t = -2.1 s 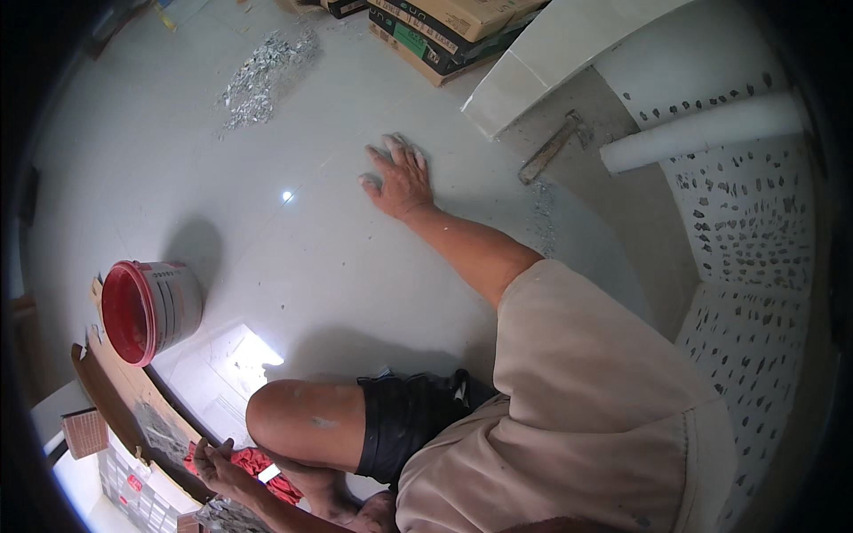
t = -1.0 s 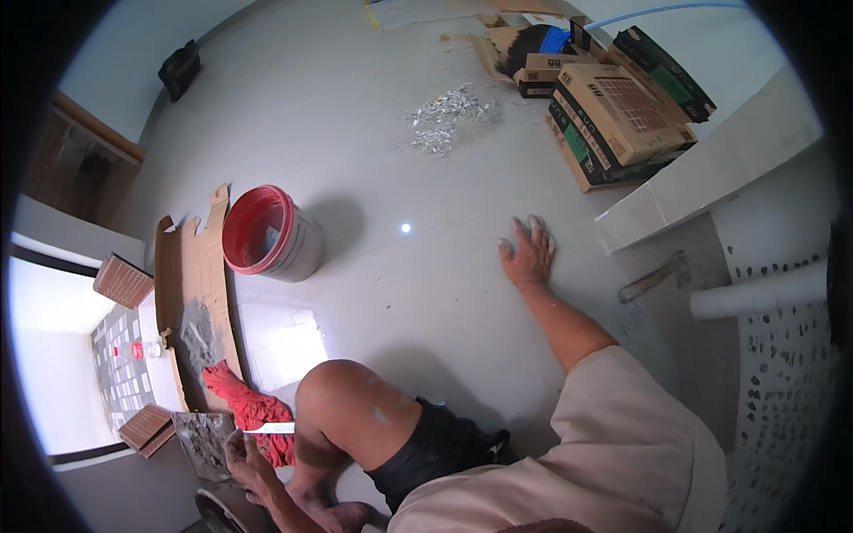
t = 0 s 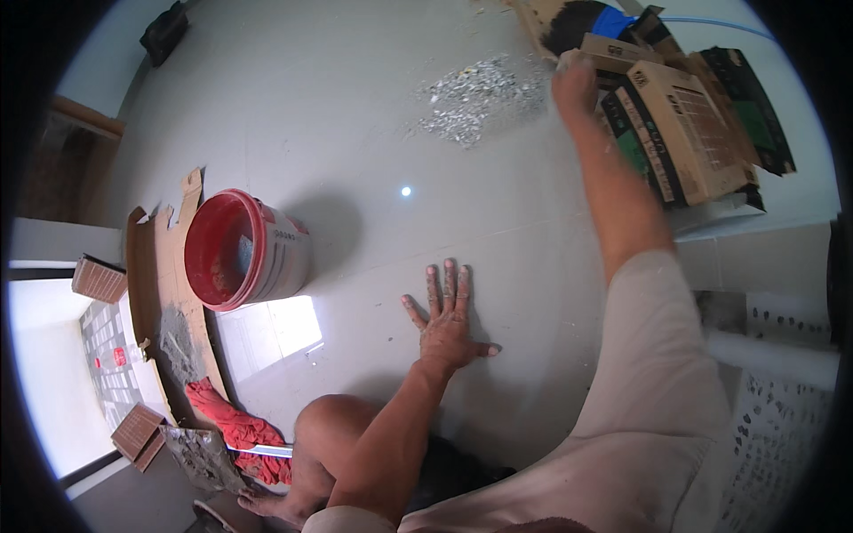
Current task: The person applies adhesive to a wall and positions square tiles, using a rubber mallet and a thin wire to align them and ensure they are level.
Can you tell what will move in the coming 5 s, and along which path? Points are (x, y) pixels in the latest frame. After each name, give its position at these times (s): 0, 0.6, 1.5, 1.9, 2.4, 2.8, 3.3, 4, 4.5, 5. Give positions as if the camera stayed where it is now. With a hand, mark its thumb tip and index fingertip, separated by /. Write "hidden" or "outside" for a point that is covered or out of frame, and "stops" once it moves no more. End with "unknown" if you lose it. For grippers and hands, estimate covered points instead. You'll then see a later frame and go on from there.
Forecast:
flattened brown cardboard box: (586, 40) (552, 10) (491, 118) (498, 135) (467, 104) (467, 113) (488, 59) (418, 96) (418, 96) hidden
blue broom with black bristles: (608, 21) (608, 21) (516, 59) (513, 73) (508, 78) (503, 71) (540, 22) (471, 63) (471, 63) hidden
small torn cardboard strip: hidden hidden hidden hidden hidden hidden hidden (460, 197) (353, 498) outside
left hand: (496, 353)/(463, 268) (501, 348)/(471, 259) (501, 344)/(473, 256) (502, 256)/(509, 214) (509, 230)/(500, 216) (489, 213)/(501, 196) (513, 208)/(507, 205) (472, 248)/(460, 217) outside/(291, 532) outside
right hand: (559, 70)/(569, 62) (585, 25)/(588, 21) (535, 209)/(539, 202) (525, 222)/(532, 213) (534, 222)/(532, 222) (524, 217)/(528, 210) (516, 199)/(522, 188) (553, 187)/(556, 180) (549, 175)/(555, 166) outside

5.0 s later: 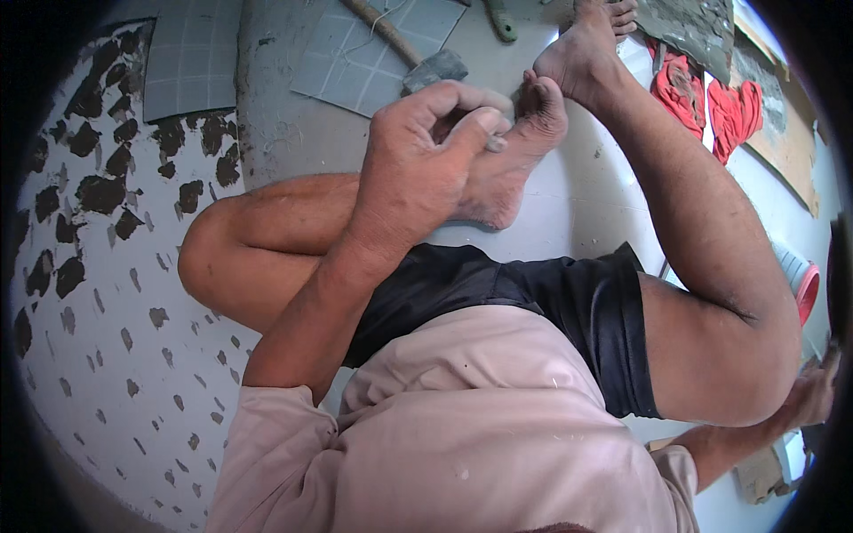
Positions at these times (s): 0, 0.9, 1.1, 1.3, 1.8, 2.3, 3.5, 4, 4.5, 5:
small torn cardboard strip: (498, 139) (278, 82) (276, 68) (258, 57) (260, 71) (260, 64) (238, 114) (248, 116) (234, 116) (234, 114)
left hand: (476, 125)/(483, 117) (279, 89)/(285, 92) (273, 70)/(280, 74) (255, 59)/(268, 60) (256, 70)/(267, 72) (253, 66)/(260, 67) (239, 115)/(241, 113) (259, 118)/(256, 118) (234, 117)/(236, 116) (233, 117)/(237, 115)
right hand: (559, 111)/(556, 94) (287, 86)/(284, 83) (284, 64)/(280, 65) (268, 56)/(266, 53) (263, 63)/(259, 66) (265, 55)/(267, 55) (245, 93)/(251, 86) (243, 98)/(255, 89) (247, 99)/(258, 88) (251, 94)/(263, 83)

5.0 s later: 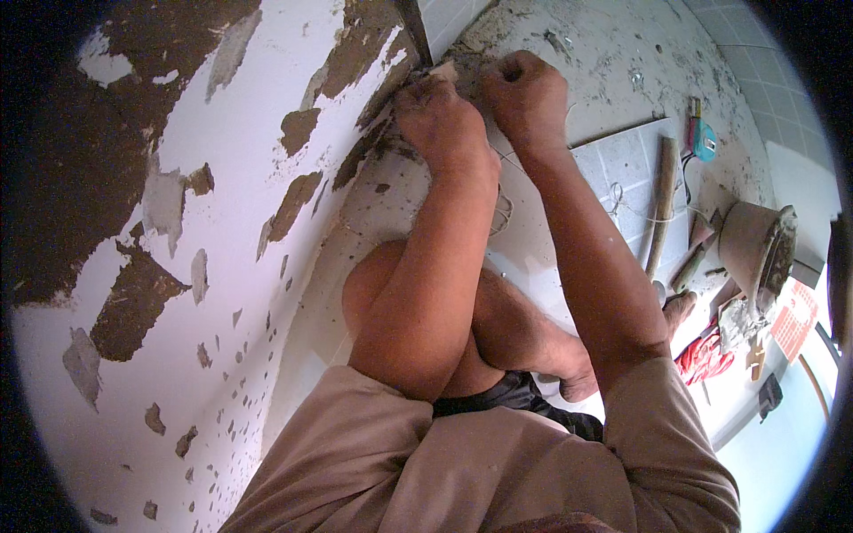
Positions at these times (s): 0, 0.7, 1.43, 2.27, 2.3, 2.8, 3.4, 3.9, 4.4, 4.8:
small torn cardboard strip: (444, 72) (479, 71) (488, 71) (468, 79) (467, 79) (453, 85) (456, 79) stops
small folded cardboard wedge: (486, 73) (524, 78) (519, 73) (462, 63) (465, 63) (449, 58) (453, 60) (450, 57) (444, 63) (440, 64)
left hand: (446, 80)/(436, 72) (475, 81)/(474, 80) (490, 77)/(483, 69) (439, 73)/(442, 66) (436, 70)/(439, 65) (422, 43)/(435, 54) (411, 23)/(439, 54) (406, 25)/(428, 48) stops
right hand: (486, 72)/(505, 73) (525, 80)/(523, 78) (527, 76)/(519, 69) (479, 59)/(486, 59) (478, 58)/(487, 56) (458, 77)/(467, 58) (464, 90)/(456, 66) (463, 94)/(449, 60) (454, 98)/(453, 79) (446, 100)/(444, 79)

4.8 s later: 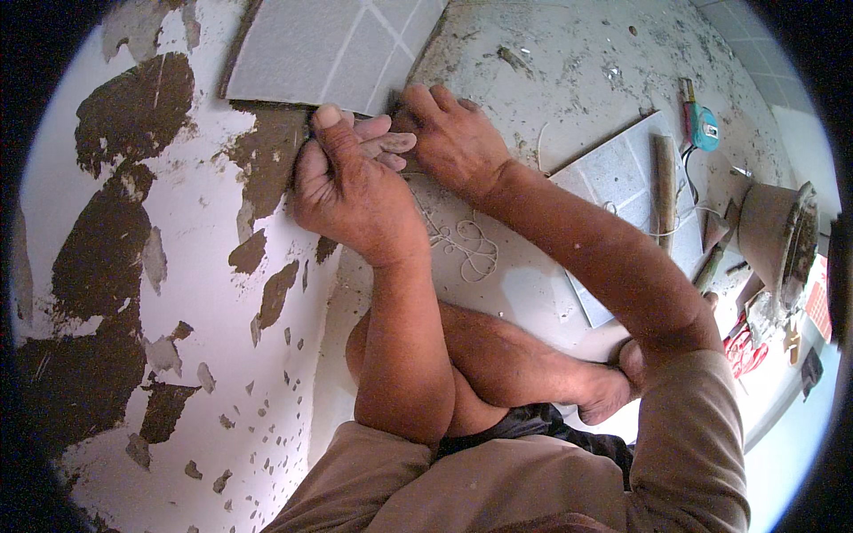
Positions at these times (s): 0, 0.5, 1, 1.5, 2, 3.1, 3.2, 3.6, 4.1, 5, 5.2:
small folded cardboard wedge: (399, 111) (406, 102) (404, 102) (405, 99) (406, 99) (412, 93) (414, 89) hidden hidden hidden hidden
rubber mallet with wooden handle: (665, 207) (665, 207) (665, 207) (665, 207) (665, 207) (665, 207) (665, 207) (665, 207) (657, 223) (539, 223) (537, 228)
left hand: (326, 104)/(364, 112) (328, 103)/(362, 111) (322, 105)/(366, 112) (323, 101)/(363, 109) (325, 103)/(367, 113) (331, 116)/(360, 115) (333, 113)/(362, 115) (330, 118)/(351, 119) (325, 119)/(329, 131) (429, 107)/(482, 98) (396, 113)/(460, 117)
right hand: (414, 147)/(408, 124) (431, 126)/(417, 103) (416, 121)/(414, 107) (422, 117)/(420, 103) (420, 111)/(416, 98) (430, 113)/(428, 100) (436, 114)/(435, 102) (648, 211)/(657, 191) (652, 224)/(668, 198) (602, 281)/(604, 248) (716, 257)/(713, 243)

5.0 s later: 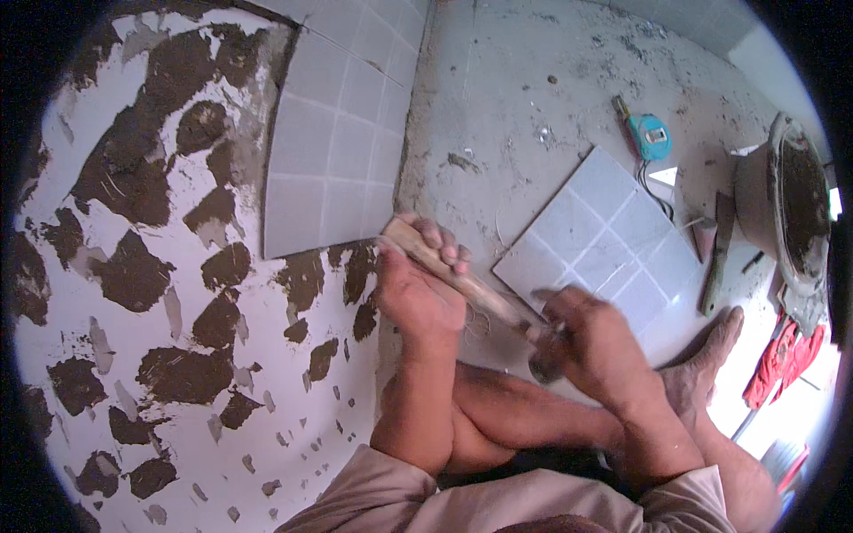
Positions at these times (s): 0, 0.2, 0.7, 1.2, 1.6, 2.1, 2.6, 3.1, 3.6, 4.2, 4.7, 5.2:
rubber mallet with wooden handle: (477, 293) (477, 298) (471, 294) (558, 267) (551, 118) (511, 126) (510, 130) (496, 145) (496, 146) (488, 151) (480, 169) (551, 401)
left hand: (376, 239)/(421, 215) (357, 249)/(401, 237) (310, 288)/(358, 304) (411, 332)/(386, 299) (298, 262)/(282, 256) (288, 261)/(291, 252) (297, 259)/(288, 254) (289, 262)/(290, 256) (291, 261)/(291, 254) (293, 260)/(293, 254) (322, 260)/(318, 253) (500, 269)/(488, 284)
right hand: (556, 326)/(554, 297) (688, 265)/(683, 252) (668, 324)/(674, 309) (552, 210)/(532, 208) (548, 102)/(551, 101) (495, 114)/(500, 117) (494, 119)/(498, 124) (489, 132)/(495, 134) (489, 136)/(498, 135) (494, 140)/(501, 138) (515, 144)/(519, 141) (569, 308)/(575, 298)

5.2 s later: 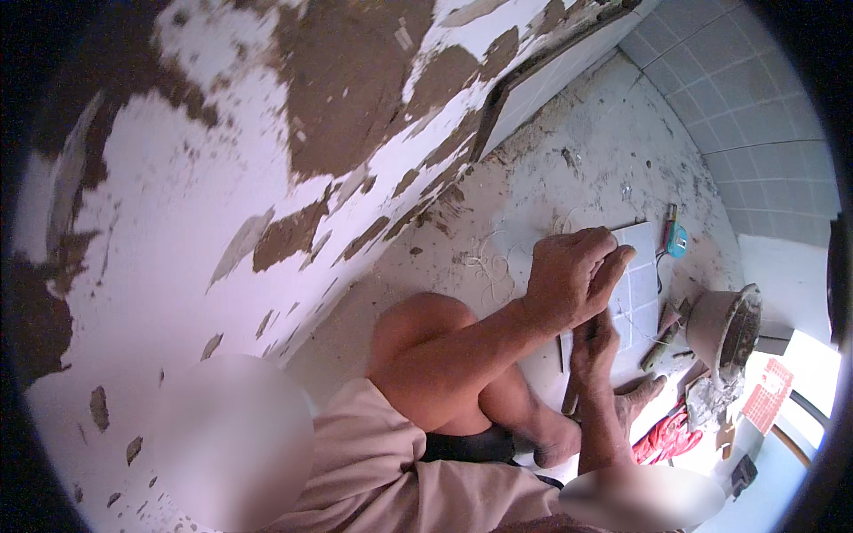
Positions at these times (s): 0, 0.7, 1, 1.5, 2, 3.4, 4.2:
rubber mallet with wooden handle: (576, 373) (543, 342) stops
left hand: (625, 253)/(607, 257) (574, 195)/(568, 219) stops
right hand: (579, 311)/(582, 306) (600, 286)/(602, 276) (647, 77)/(639, 50) (626, 27)/(617, 14) (636, 8)/outside (630, 30)/(627, 21) (629, 26)/(623, 10)

